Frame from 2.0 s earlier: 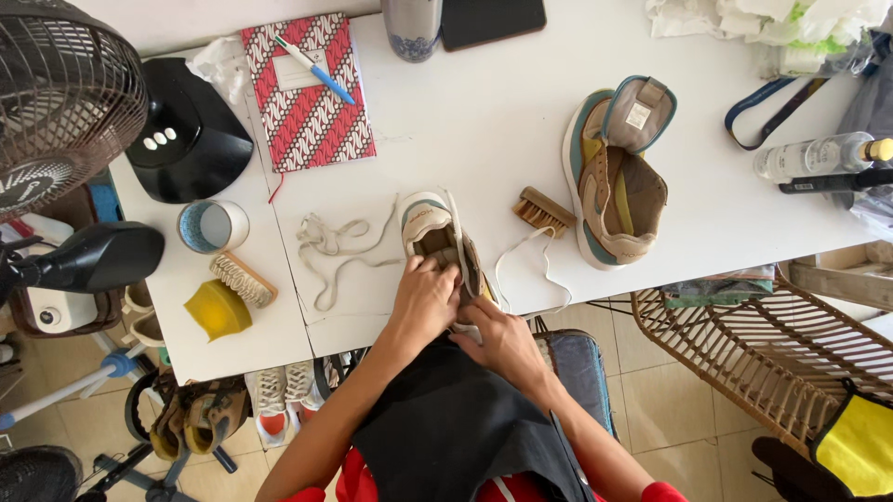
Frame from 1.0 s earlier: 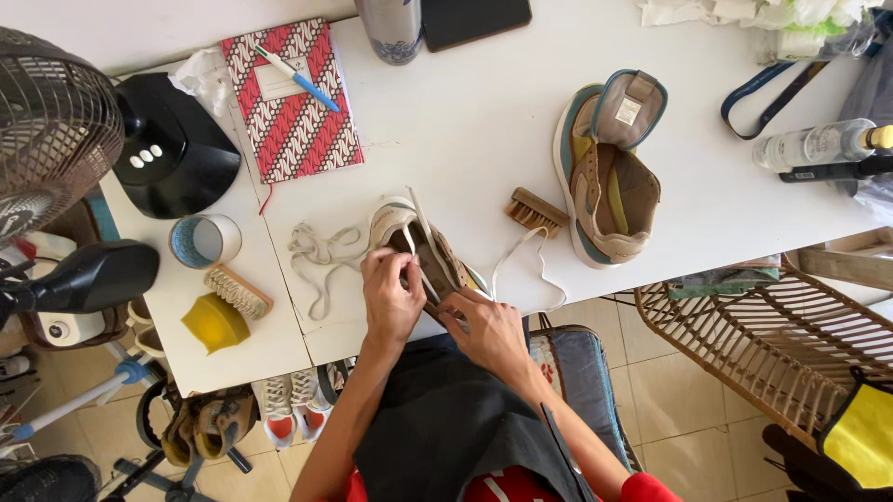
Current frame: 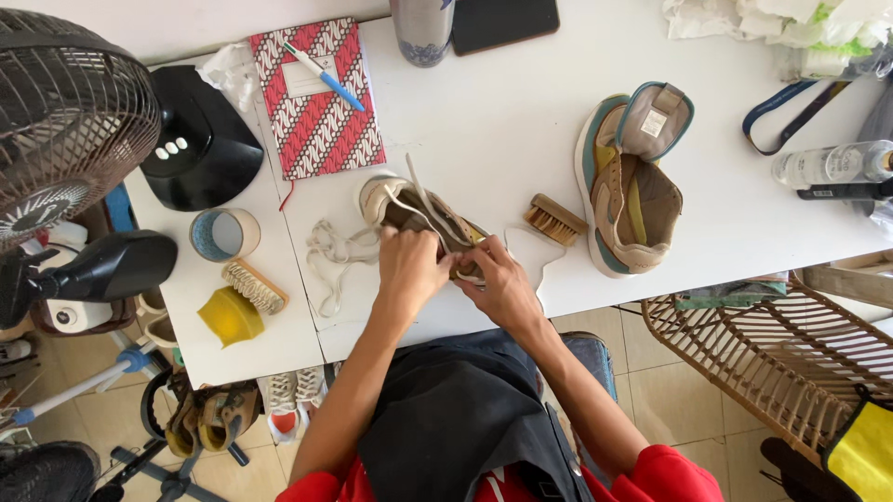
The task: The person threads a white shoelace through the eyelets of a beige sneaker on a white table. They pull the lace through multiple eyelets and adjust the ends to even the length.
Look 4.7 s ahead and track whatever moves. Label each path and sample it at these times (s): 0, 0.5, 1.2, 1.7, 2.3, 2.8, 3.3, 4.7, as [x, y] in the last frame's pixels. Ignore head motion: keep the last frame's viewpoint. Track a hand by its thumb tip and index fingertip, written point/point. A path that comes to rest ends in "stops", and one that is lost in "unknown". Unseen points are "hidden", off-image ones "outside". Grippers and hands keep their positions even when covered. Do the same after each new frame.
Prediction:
beige sneaker with teal trim: [428, 231] [423, 234] [436, 259] [422, 273] [422, 273] [422, 273] [452, 263] [426, 286]
white shoelace: [430, 223] [427, 227] [436, 275] [406, 271] [408, 285] [433, 283] [488, 268] [493, 294]
left hand: [453, 256]/[436, 258] [440, 250]/[434, 261] [406, 256]/[405, 257] [389, 267]/[387, 256] [407, 290]/[409, 276] [402, 276]/[411, 271] [469, 285]/[451, 262] [450, 324]/[427, 344]
right hand: [458, 284]/[464, 265] [452, 292]/[462, 277] [462, 307]/[480, 292] [416, 247]/[418, 252] [415, 287]/[415, 285] [448, 289]/[452, 280] [501, 316]/[519, 295] [501, 282]/[494, 253]

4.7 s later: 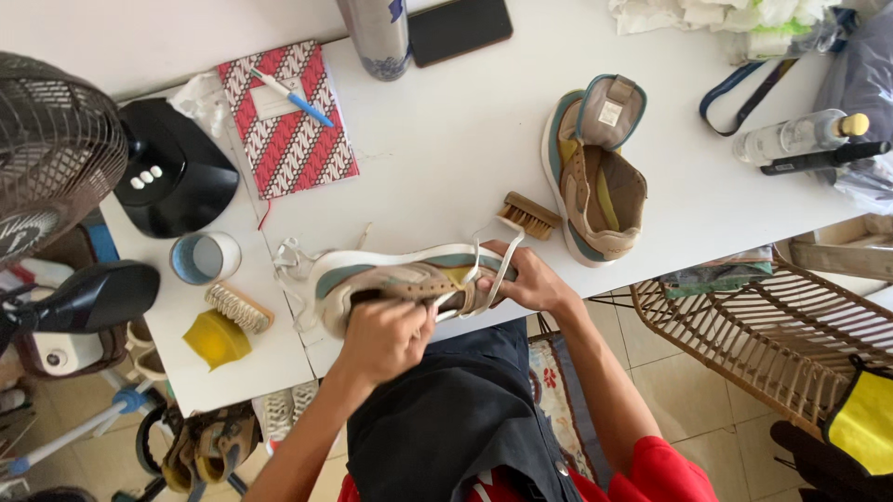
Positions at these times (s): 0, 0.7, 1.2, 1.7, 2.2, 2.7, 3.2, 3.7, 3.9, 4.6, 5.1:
beige sneaker with teal trim: [405, 283] [433, 274] [442, 291] [435, 282] [424, 290] [430, 281] [434, 281] [421, 291] [416, 292] [422, 275] [417, 263]
white shoelace: [472, 286] [483, 288] [461, 278] [478, 287] [463, 281] [481, 289] [460, 258] [456, 265] [454, 271] [426, 272] [426, 265]
left hand: [431, 318]/[410, 339] [453, 274]/[441, 284] [418, 318]/[408, 328] [457, 292]/[451, 293] [426, 302]/[419, 315] [453, 289]/[454, 283] [450, 287]/[448, 285] [434, 296]/[434, 291] [424, 302]/[428, 296] [410, 305]/[410, 280] [401, 309]/[403, 284]
right hand: [479, 274]/[471, 247] [480, 262]/[479, 247] [478, 248]/[481, 245] [492, 251]/[491, 242] [474, 259]/[471, 247] [483, 255]/[490, 233] [467, 305]/[471, 283] [453, 318]/[456, 298] [442, 319]/[458, 309] [425, 318]/[421, 303] [411, 298]/[415, 290]

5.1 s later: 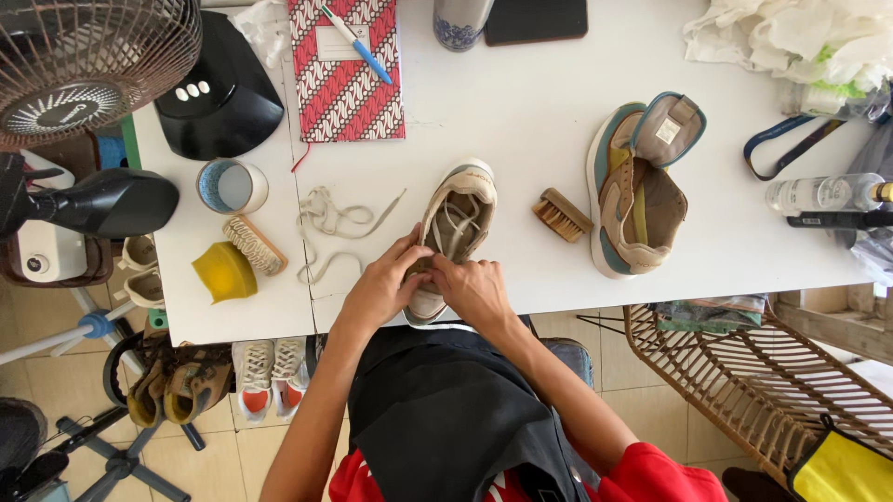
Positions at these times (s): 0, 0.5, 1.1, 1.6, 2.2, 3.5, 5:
beige sneaker with teal trim: [451, 237] [450, 236] [454, 240] [451, 233] [455, 235] [466, 248] [465, 280]
white shoelace: [452, 244] [448, 244] [472, 236] [466, 242] [469, 257] [506, 281] [507, 306]
left hand: [426, 279]/[434, 255] [434, 278]/[433, 270] [442, 281]/[435, 277] [459, 284]/[443, 266] [457, 276]/[454, 254] [483, 275]/[478, 270] [474, 276]/[472, 272]
right hand: [434, 272]/[438, 266] [446, 276]/[454, 283] [510, 185]/[525, 212] [469, 336]/[496, 288] [463, 335]/[471, 326] [502, 293]/[524, 270] [557, 301]/[553, 287]

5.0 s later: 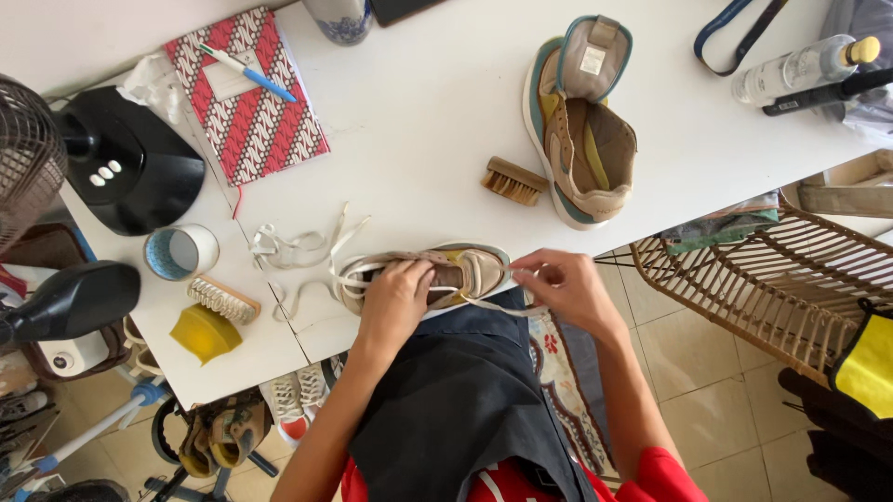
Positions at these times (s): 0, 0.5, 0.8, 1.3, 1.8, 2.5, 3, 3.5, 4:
beige sneaker with teal trim: [426, 278] [430, 281] [423, 296] [408, 292] [416, 257] [417, 262] [403, 285] stops
white shoelace: [467, 296] [479, 298] [471, 312] [443, 314] [429, 283] [459, 264] [441, 277] [421, 267] [446, 264]
left hand: [432, 273]/[432, 267] [445, 289]/[433, 277] [443, 304]/[430, 314] [412, 327]/[417, 326] [407, 294]/[399, 304] [444, 258]/[436, 270] [417, 303]/[408, 313] [395, 302]/[388, 313] [426, 281]/[422, 296]
right hand: [514, 278]/[508, 263] [500, 278]/[512, 252] [457, 287]/[472, 267] [455, 286]/[448, 250] [464, 262]/[467, 227] [461, 232]/[482, 206] [440, 246]/[437, 229] [458, 245]/[470, 216] [455, 283]/[462, 297]

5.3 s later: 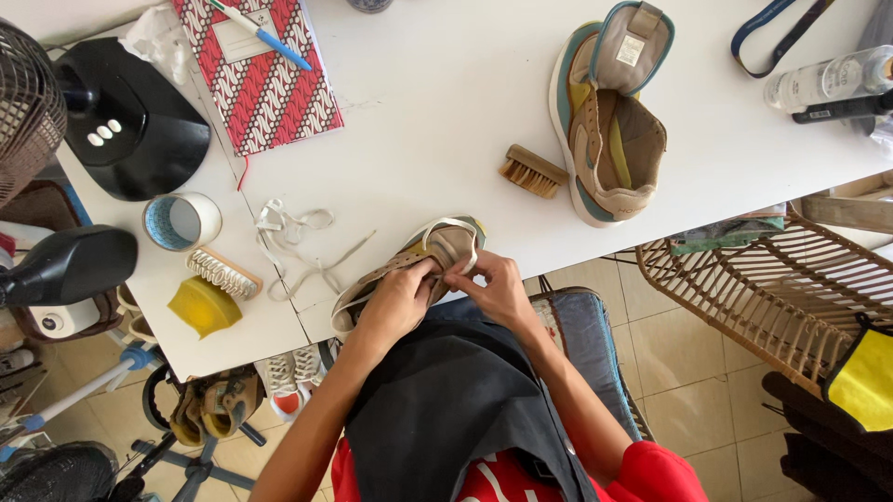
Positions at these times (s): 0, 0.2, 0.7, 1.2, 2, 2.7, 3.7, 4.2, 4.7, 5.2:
beige sneaker with teal trim: [410, 276] [408, 279] [406, 282] [407, 286] [440, 280] [424, 280] [415, 290] [414, 289] [418, 289] [423, 285]
white shoelace: [460, 257] [468, 254] [435, 250] [452, 290] [414, 300] [464, 259] [460, 265] [451, 279] [459, 282] [458, 273]
left hand: [428, 281]/[443, 275] [418, 289]/[420, 280] [425, 280]/[417, 272] [425, 280]/[424, 283] [358, 341]/[373, 310] [456, 272]/[449, 270] [426, 292]/[434, 277] [430, 301]/[434, 291] [446, 300]/[446, 293] [451, 290]/[444, 292]
right hand: [442, 276]/[446, 277] [463, 283]/[458, 275] [424, 234]/[427, 232] [445, 299]/[430, 250] [492, 272]/[477, 232] [478, 257]/[479, 255] [475, 229]/[461, 257] [459, 318]/[473, 305] [456, 306]/[463, 305] [462, 297]/[468, 294]

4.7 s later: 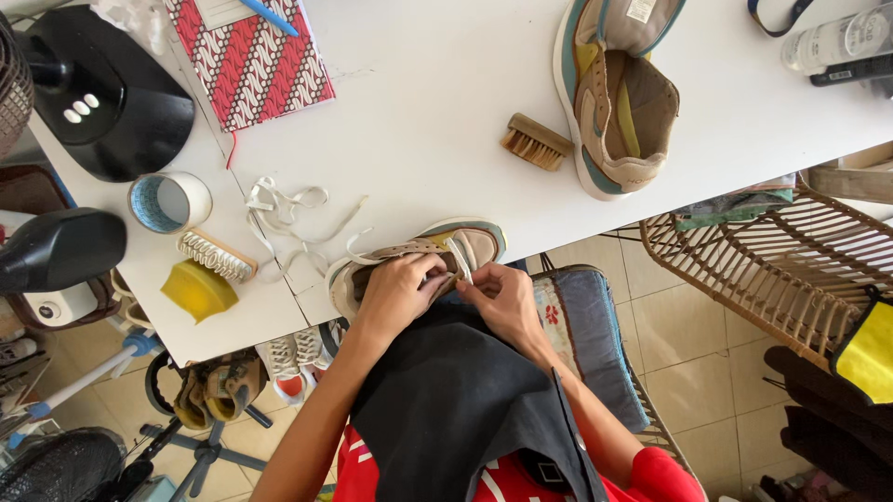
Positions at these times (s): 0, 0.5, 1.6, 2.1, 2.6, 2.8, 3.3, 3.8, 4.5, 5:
beige sneaker with teal trim: [416, 269] [421, 265] [430, 250] [429, 241] [428, 252] [427, 252] [417, 261] [404, 265] [408, 255] [408, 253]
white shoelace: [458, 261] [457, 251] [438, 244] [452, 224] [448, 236] [446, 238] [447, 253] [425, 254] [441, 240] [438, 238]
left hand: [445, 279]/[445, 273] [450, 269]/[443, 272] [399, 301]/[403, 301] [455, 245]/[459, 242] [458, 248]/[457, 254] [446, 255]/[442, 277] [421, 263]/[409, 294] [403, 268]/[404, 283] [436, 253]/[438, 249] [433, 247]/[435, 244]
right hand: [456, 285]/[463, 285] [462, 276]/[468, 272] [469, 278]/[467, 239] [466, 247]/[470, 245] [466, 256]/[465, 249] [466, 265]/[456, 244] [459, 282]/[462, 258] [439, 297]/[453, 272] [459, 262]/[461, 261] [450, 261]/[451, 258]

